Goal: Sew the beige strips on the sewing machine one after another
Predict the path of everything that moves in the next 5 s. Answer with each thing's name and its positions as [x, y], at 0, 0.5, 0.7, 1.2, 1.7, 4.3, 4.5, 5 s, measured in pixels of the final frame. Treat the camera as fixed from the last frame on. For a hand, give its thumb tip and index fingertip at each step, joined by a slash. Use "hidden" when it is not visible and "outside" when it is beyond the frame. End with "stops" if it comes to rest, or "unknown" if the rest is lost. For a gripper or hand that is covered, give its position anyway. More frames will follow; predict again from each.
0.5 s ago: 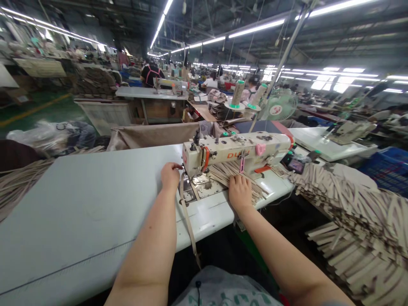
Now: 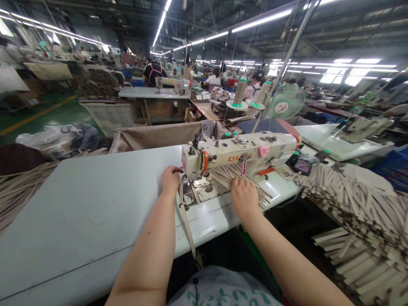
large bunch of beige strips: [235, 180] [234, 229] [232, 236] [233, 236] [230, 235] [226, 227] stops
right hand: [236, 186]/[233, 185] [221, 220]/[222, 226] [222, 242]/[222, 244] [222, 248]/[217, 242] [220, 246]/[217, 247] [215, 247]/[217, 245] [214, 247]/[216, 246] [215, 244]/[218, 248]

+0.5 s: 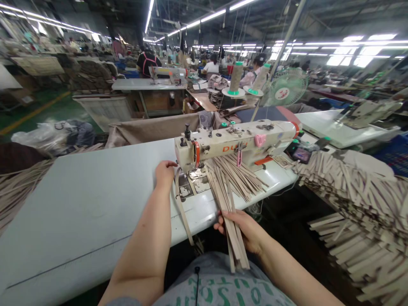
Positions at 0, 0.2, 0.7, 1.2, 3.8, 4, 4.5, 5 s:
large bunch of beige strips: [229, 217] [227, 224] [228, 224] [225, 223] [223, 216] [220, 216] [221, 216] [220, 213]
left hand: [169, 169]/[175, 166] [168, 170]/[175, 166] [168, 169]/[174, 165] [171, 169]/[174, 165] [185, 169]/[187, 164] [186, 167]/[186, 162] unknown
right hand: [217, 209]/[218, 215] [217, 230]/[218, 231] [217, 235]/[213, 229] [215, 233]/[213, 234] [211, 234]/[214, 232] [210, 234]/[213, 233] [211, 231]/[214, 235] [208, 228]/[212, 231]

